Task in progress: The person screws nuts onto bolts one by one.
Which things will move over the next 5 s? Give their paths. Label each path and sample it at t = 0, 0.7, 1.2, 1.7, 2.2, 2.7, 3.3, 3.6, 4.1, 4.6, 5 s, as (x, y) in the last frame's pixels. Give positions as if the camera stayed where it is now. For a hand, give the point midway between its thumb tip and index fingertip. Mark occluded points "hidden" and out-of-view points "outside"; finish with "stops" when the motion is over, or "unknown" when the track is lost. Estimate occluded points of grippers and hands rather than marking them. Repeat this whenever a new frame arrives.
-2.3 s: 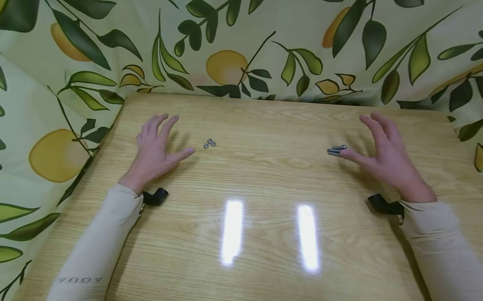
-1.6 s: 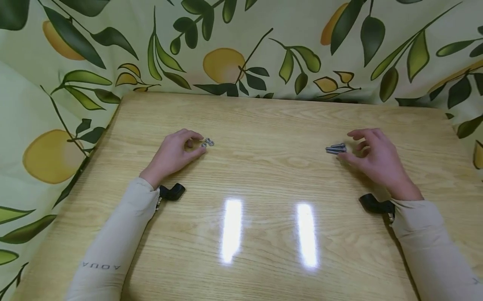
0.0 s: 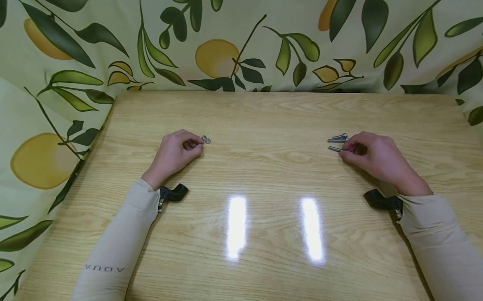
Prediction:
small silver hex nut: hidden hidden hidden hidden hidden (253, 153) (266, 154) (272, 154) (273, 151) (274, 155) (274, 156)
silver socket-head bolt: (337, 149) (331, 151) (329, 149) (321, 148) (314, 148) (307, 151) (297, 154) (294, 154) (287, 152) (284, 156) (283, 156)
left hand: (203, 144) (200, 141) (206, 139) (222, 145) (240, 152) (253, 153) (266, 154) (273, 153) (275, 151) (276, 155) (276, 155)
right hand: (349, 154) (344, 154) (341, 151) (333, 148) (327, 147) (320, 151) (311, 154) (307, 153) (299, 151) (297, 154) (295, 157)

